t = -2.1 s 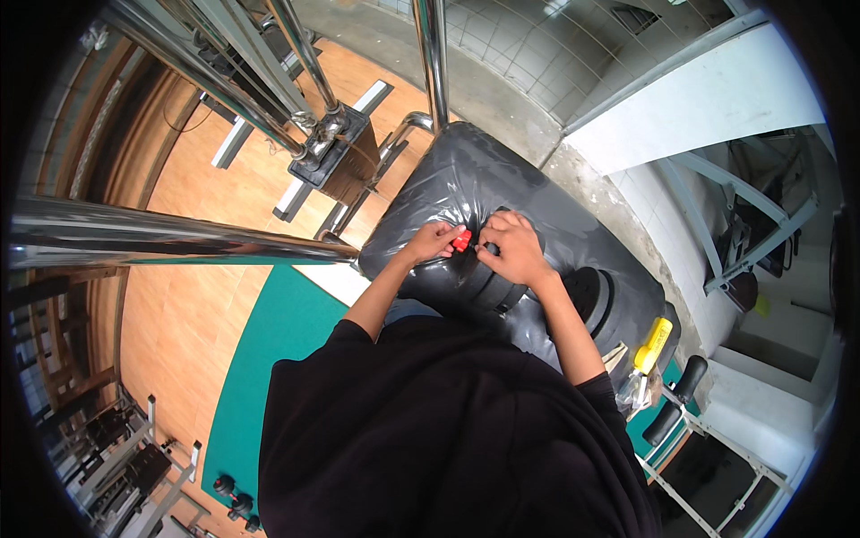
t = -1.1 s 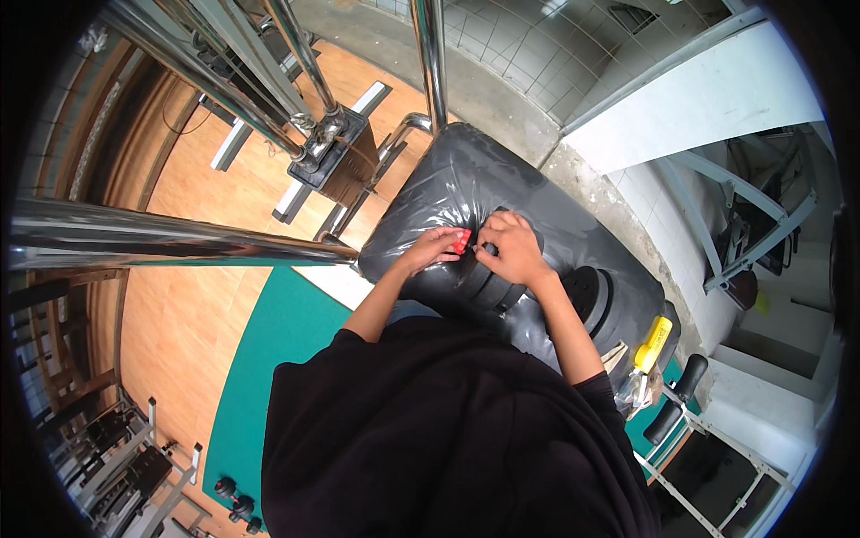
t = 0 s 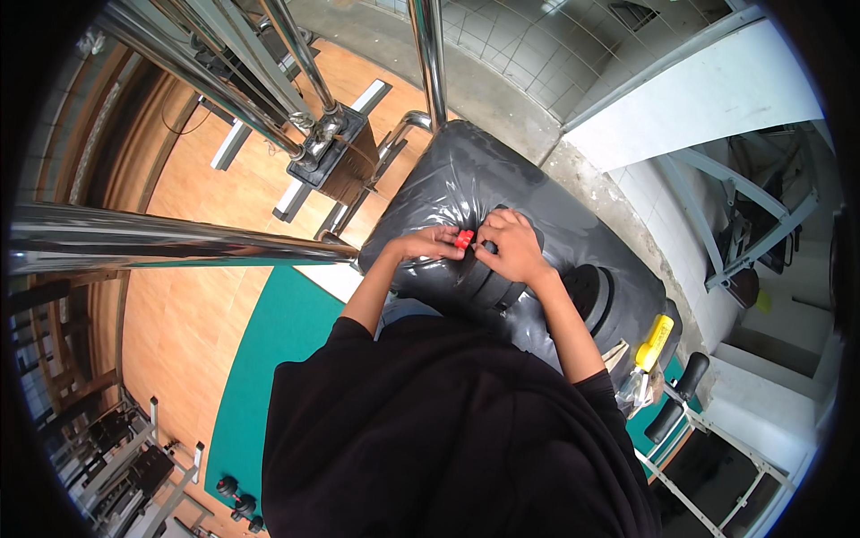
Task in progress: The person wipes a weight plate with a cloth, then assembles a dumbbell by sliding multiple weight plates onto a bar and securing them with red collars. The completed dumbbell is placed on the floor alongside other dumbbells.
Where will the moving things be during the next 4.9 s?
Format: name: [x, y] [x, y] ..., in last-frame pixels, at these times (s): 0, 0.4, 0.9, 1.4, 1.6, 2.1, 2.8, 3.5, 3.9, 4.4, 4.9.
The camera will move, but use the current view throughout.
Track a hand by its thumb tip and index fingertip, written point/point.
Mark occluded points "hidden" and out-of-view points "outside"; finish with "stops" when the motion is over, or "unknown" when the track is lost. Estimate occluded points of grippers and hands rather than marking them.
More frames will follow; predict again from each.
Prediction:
adjustable dumbbell with black plates and red handle: [529, 280] [528, 281] [530, 285] [531, 286] [529, 285] [525, 287] [527, 283] [526, 279] [524, 280] [554, 292] [567, 302]
red screw collar: [464, 238] [467, 241] [476, 242] [476, 242] [477, 242] [481, 240] [478, 243] [477, 250] [476, 255] hidden hidden
left hand: [461, 249]/[459, 226] [453, 256]/[468, 217] [448, 266]/[478, 234] [465, 252]/[478, 229] [468, 255]/[477, 235] [468, 253]/[483, 227] [468, 258]/[470, 238] [468, 250]/[480, 237] [467, 253]/[477, 241] [482, 238]/[472, 218] [505, 276]/[480, 200]
right hand: [481, 249]/[487, 243] [483, 251]/[486, 244] [492, 242]/[489, 241] [501, 250]/[511, 220] [503, 252]/[513, 221] [506, 250]/[515, 221] [504, 251]/[513, 223] [502, 255]/[510, 227] [503, 258]/[510, 230] [573, 295]/[587, 283] [610, 300]/[617, 295]

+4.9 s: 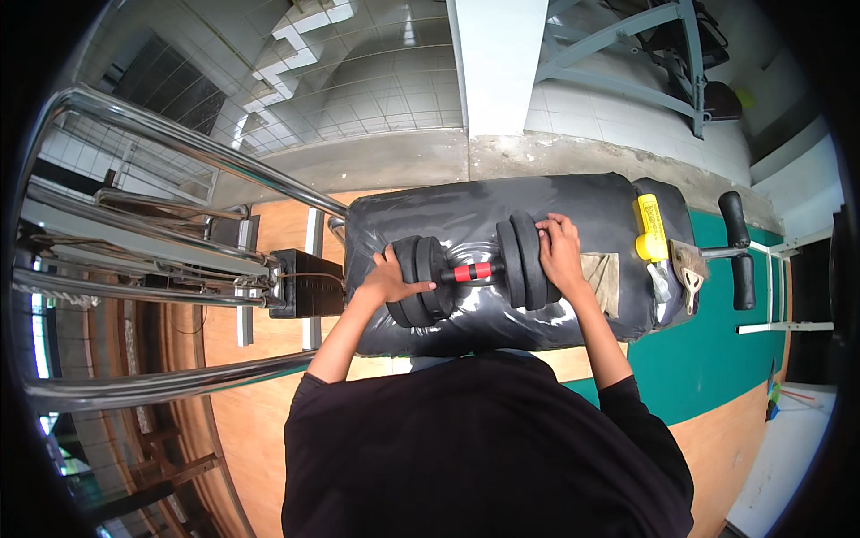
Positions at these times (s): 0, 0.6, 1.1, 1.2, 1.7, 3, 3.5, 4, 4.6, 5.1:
adjustable dumbbell with black plates and red handle: [472, 272] [483, 262] [483, 262] [483, 262] [469, 278] [562, 470] [594, 443] [524, 470] [523, 431] [531, 428]
left hand: [432, 289]/[383, 251] [416, 301]/[388, 225] unknown
right hand: [538, 233]/[541, 223] [479, 249]/[486, 253] [444, 307]/[445, 304] [447, 306]/[445, 302] [554, 250]/[551, 257] [522, 430]/[529, 425] [539, 489]/[536, 479] [512, 509]/[505, 503] [531, 465]/[526, 463] [540, 463]/[539, 463]

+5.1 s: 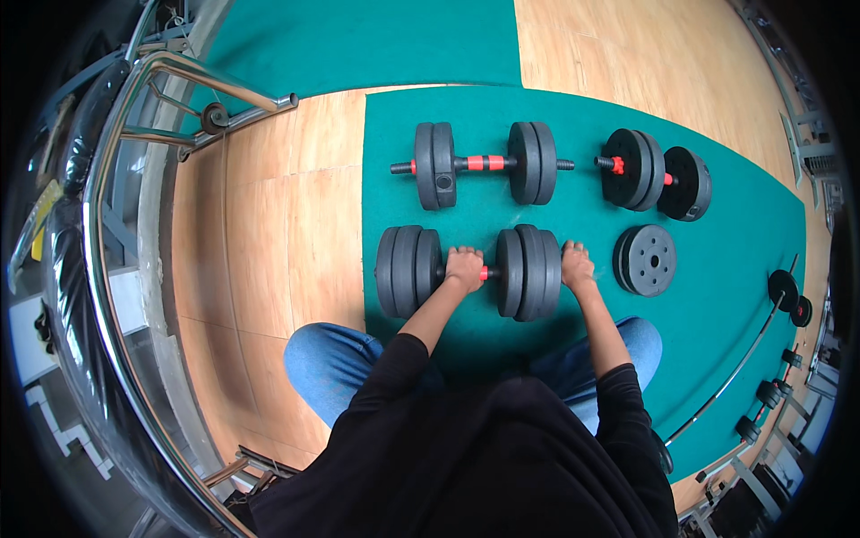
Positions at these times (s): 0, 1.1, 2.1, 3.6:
adjustable dumbbell with black plates and red handle: [472, 272] [466, 271] [496, 269] [596, 355]
left hand: [477, 279]/[472, 265] [390, 234]/[375, 228] [425, 239]/[413, 255] [600, 395]/[585, 365]
right hand: [559, 249]/[561, 247] [556, 240]/[555, 241] [589, 246]/[575, 250] [558, 532]/[553, 529]

